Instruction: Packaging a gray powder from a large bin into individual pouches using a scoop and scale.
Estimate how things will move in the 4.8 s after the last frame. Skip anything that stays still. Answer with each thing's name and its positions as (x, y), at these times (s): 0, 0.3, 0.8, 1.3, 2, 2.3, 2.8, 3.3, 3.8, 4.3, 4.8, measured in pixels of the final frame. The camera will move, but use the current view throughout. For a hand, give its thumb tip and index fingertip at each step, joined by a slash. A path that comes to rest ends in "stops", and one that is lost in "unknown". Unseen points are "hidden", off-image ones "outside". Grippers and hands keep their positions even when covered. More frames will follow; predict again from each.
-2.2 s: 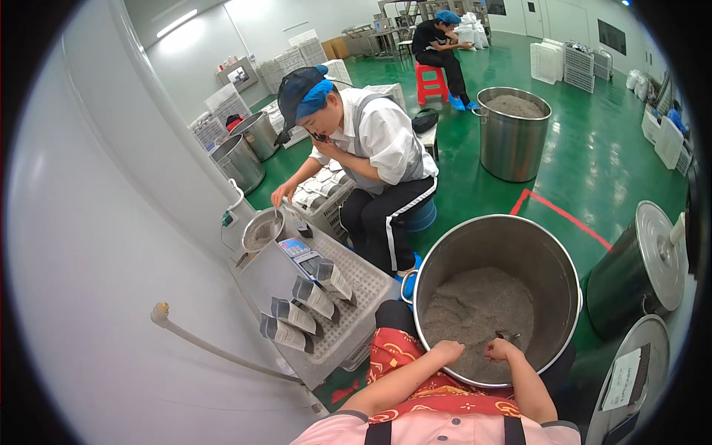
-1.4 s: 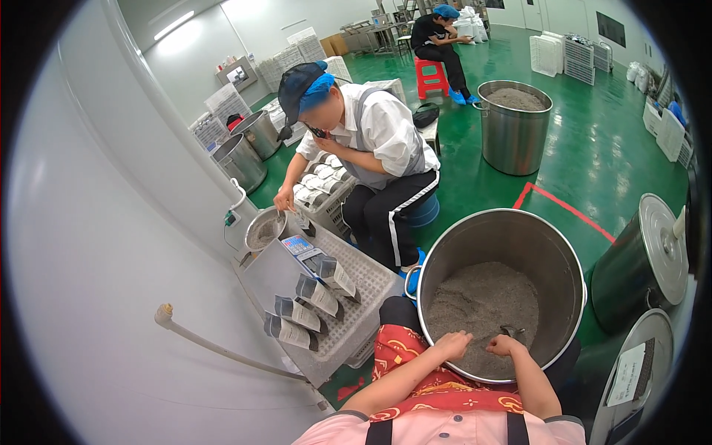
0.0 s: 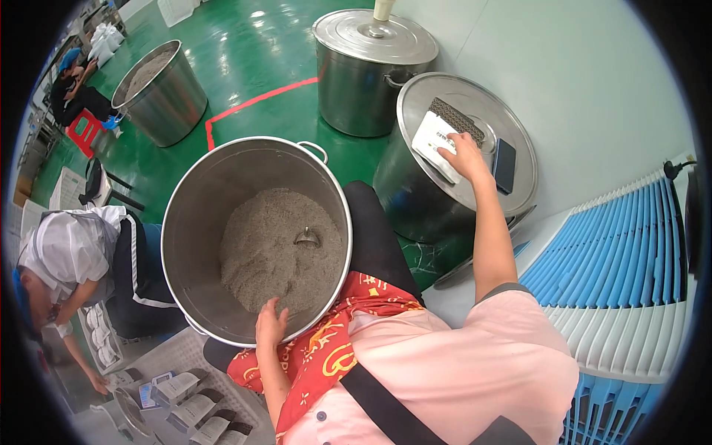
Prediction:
white pouch with brown patterned base: (447, 136) (444, 136) (447, 140) (430, 129) (233, 301) (249, 297) (219, 313) (218, 334) (210, 317) (222, 272) (232, 266)
left hand: (285, 311)/(275, 299) (284, 313)/(273, 301) (289, 308)/(283, 301) (287, 295)/(279, 286) (248, 308)/(258, 292) (257, 298)/(265, 289) (238, 303)/(246, 302) (226, 313)/(238, 309) (238, 309)/(236, 311) (288, 291)/(284, 295) (314, 294)/(310, 300)
right hand: (439, 152)/(447, 136) (434, 173)/(444, 150) (461, 146)/(463, 146) (415, 120)/(418, 120) (257, 313)/(268, 301) (260, 320)/(268, 305) (237, 297)/(258, 306) (240, 299)/(259, 314) (256, 292)/(264, 288) (239, 269)/(225, 268) (245, 264)/(228, 256)

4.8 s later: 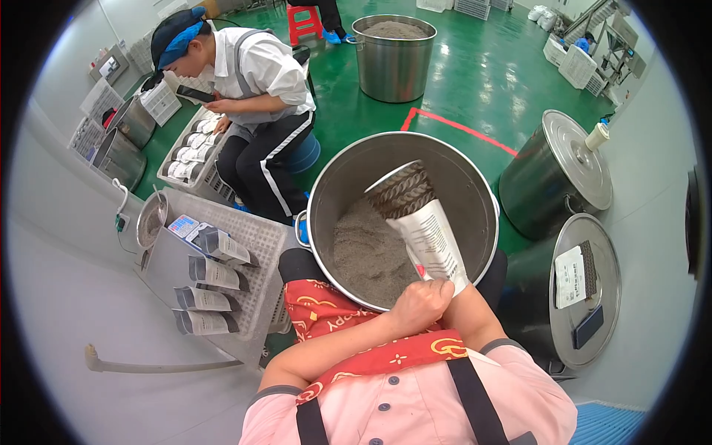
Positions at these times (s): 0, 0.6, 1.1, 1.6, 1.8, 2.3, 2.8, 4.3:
metal scoop: (432, 256) (432, 256) (432, 256) hidden hidden hidden (424, 257) (373, 251)
white pouch with brown patterned base: (421, 225) (433, 282) (403, 279) (429, 247) (414, 262) (365, 247) (339, 219) (329, 201)
left hand: (441, 295)/(439, 295) (384, 256)/(389, 250) (336, 257)/(341, 255) (348, 260)/(343, 243) (399, 296)/(411, 279) (356, 263)/(351, 260) (331, 235)/(330, 234) (316, 223)/(319, 212)
right hand: (426, 232)/(415, 216) (411, 271)/(397, 249) (458, 302)/(441, 275) (441, 272)/(442, 262) (415, 292)/(415, 286) (415, 244)/(412, 231) (433, 260)/(435, 258) (379, 250)/(380, 252)

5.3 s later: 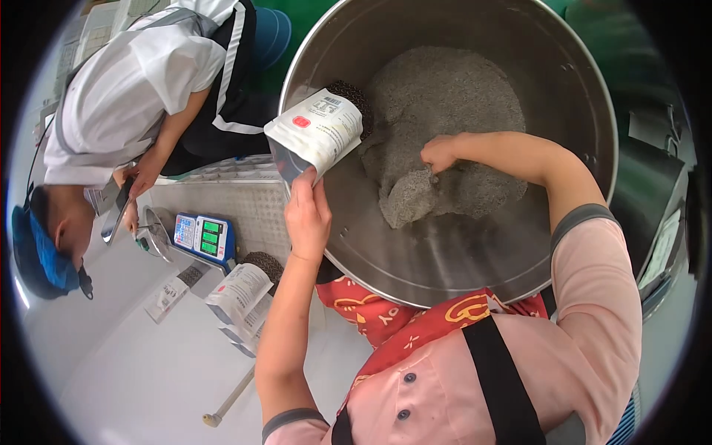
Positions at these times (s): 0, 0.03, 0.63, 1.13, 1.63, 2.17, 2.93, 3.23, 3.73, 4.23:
metal scoop: (411, 196) (411, 196) (454, 185) (473, 168) (462, 191) (435, 208) (432, 164) (439, 194) (448, 192) (465, 192)
white pouch with brown patterned base: (319, 130) (319, 130) (398, 171) (413, 211) (421, 214) (417, 218) (381, 197) (374, 202) (396, 194) (406, 212)
left hand: (317, 185)/(312, 172) (316, 184)/(311, 171) (385, 209)/(385, 203) (417, 239)/(413, 235) (422, 243)/(418, 239) (416, 237)/(417, 231) (378, 226)/(377, 224) (374, 231)/(375, 228) (391, 222)/(391, 218) (401, 231)/(400, 229)
right hand: (438, 166)/(434, 163) (440, 169)/(436, 165) (519, 202)/(511, 192) (536, 202)/(536, 182) (504, 223)/(515, 218) (461, 255)/(466, 246) (449, 172)/(452, 171) (458, 193)/(461, 187) (506, 238)/(530, 229) (531, 241)/(548, 225)

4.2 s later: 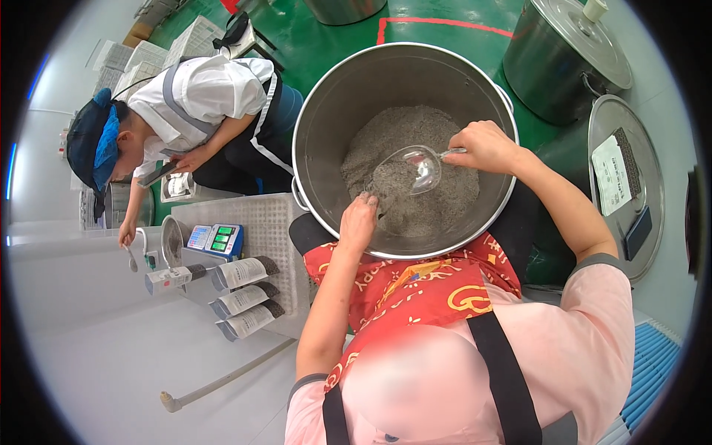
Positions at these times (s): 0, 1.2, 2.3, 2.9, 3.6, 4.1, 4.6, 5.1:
metal scoop: (414, 170) (463, 173) stops
white pouch with brown patterned base: (376, 195) (396, 208) (234, 246) stops
white pouch with brown patterned base: (615, 171) (615, 171) (615, 171) (615, 171) (615, 171) (619, 165) (467, 163) (382, 213)
left hand: (373, 205)/(372, 205) (378, 238)/(380, 232) (217, 253)/(219, 260) (307, 221)/(299, 203) (389, 219)/(388, 206) (391, 218)/(389, 207) (410, 201)/(406, 176) (373, 215)/(383, 204)
right hand: (451, 161)/(464, 154) (384, 136)/(380, 154) (410, 204)/(415, 210) (411, 212)/(416, 214) (593, 157)/(598, 149) (604, 184)/(607, 184) (466, 172)/(473, 175) (381, 226)/(401, 222)

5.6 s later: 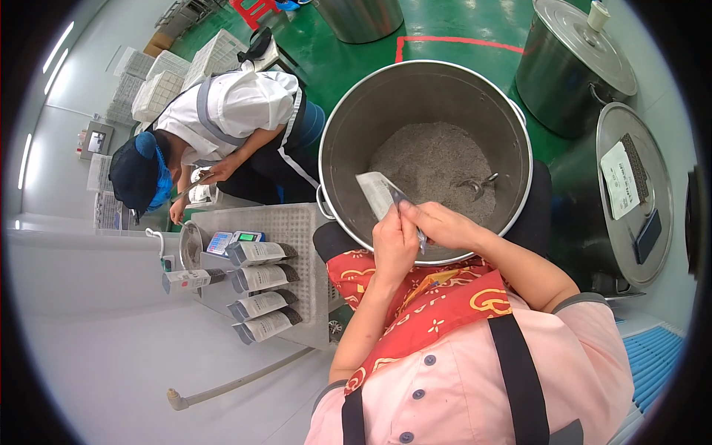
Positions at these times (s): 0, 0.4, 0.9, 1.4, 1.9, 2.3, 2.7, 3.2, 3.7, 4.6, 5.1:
white pouch with brown patterned base: (388, 202) (384, 204) (395, 211) (379, 185) (385, 168) (423, 170) (427, 182) (464, 249) (436, 237) (428, 235) (353, 187)
left hand: (407, 210)/(410, 211) (402, 209)/(417, 203) (393, 205)/(413, 211) (391, 207)/(389, 212) (408, 208)/(405, 212) (467, 238)/(463, 240) (480, 253)/(472, 252) (397, 234)/(406, 228) (345, 228)/(347, 227) (413, 254)/(419, 244) (356, 210)/(352, 204)
right hand: (402, 207)/(406, 228) (413, 202)/(411, 229) (416, 202)/(418, 232) (418, 202)/(425, 202) (409, 193)/(396, 189) (421, 189)/(407, 175) (413, 191)/(398, 172) (456, 266)/(437, 240) (499, 246)/(478, 218) (444, 243)/(440, 239) (485, 180)/(484, 176)

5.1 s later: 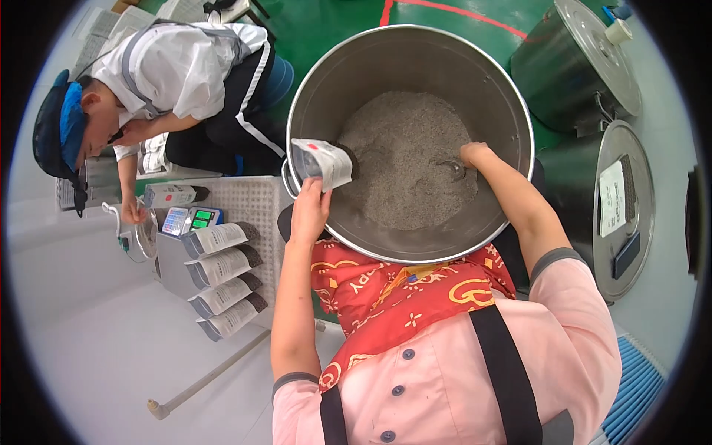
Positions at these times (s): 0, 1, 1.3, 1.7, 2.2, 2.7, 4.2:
metal scoop: (454, 168) (411, 145) (407, 158) (406, 162) (399, 164) (395, 170) (420, 184)
white pouch with brown patterned base: (325, 162) (324, 141) (323, 150) (322, 153) (322, 153) (321, 150) (384, 191)
left hand: (327, 190)/(324, 183) (324, 176)/(321, 170) (320, 188)/(317, 177) (318, 190)/(314, 178) (314, 188)/(312, 169) (319, 186)/(315, 177) (380, 209)/(377, 207)
right hand: (470, 164)/(468, 158) (429, 159)/(431, 158) (425, 177)/(426, 178) (427, 182)/(429, 183) (416, 191)/(417, 191) (409, 197)/(410, 194) (464, 159)/(470, 152)

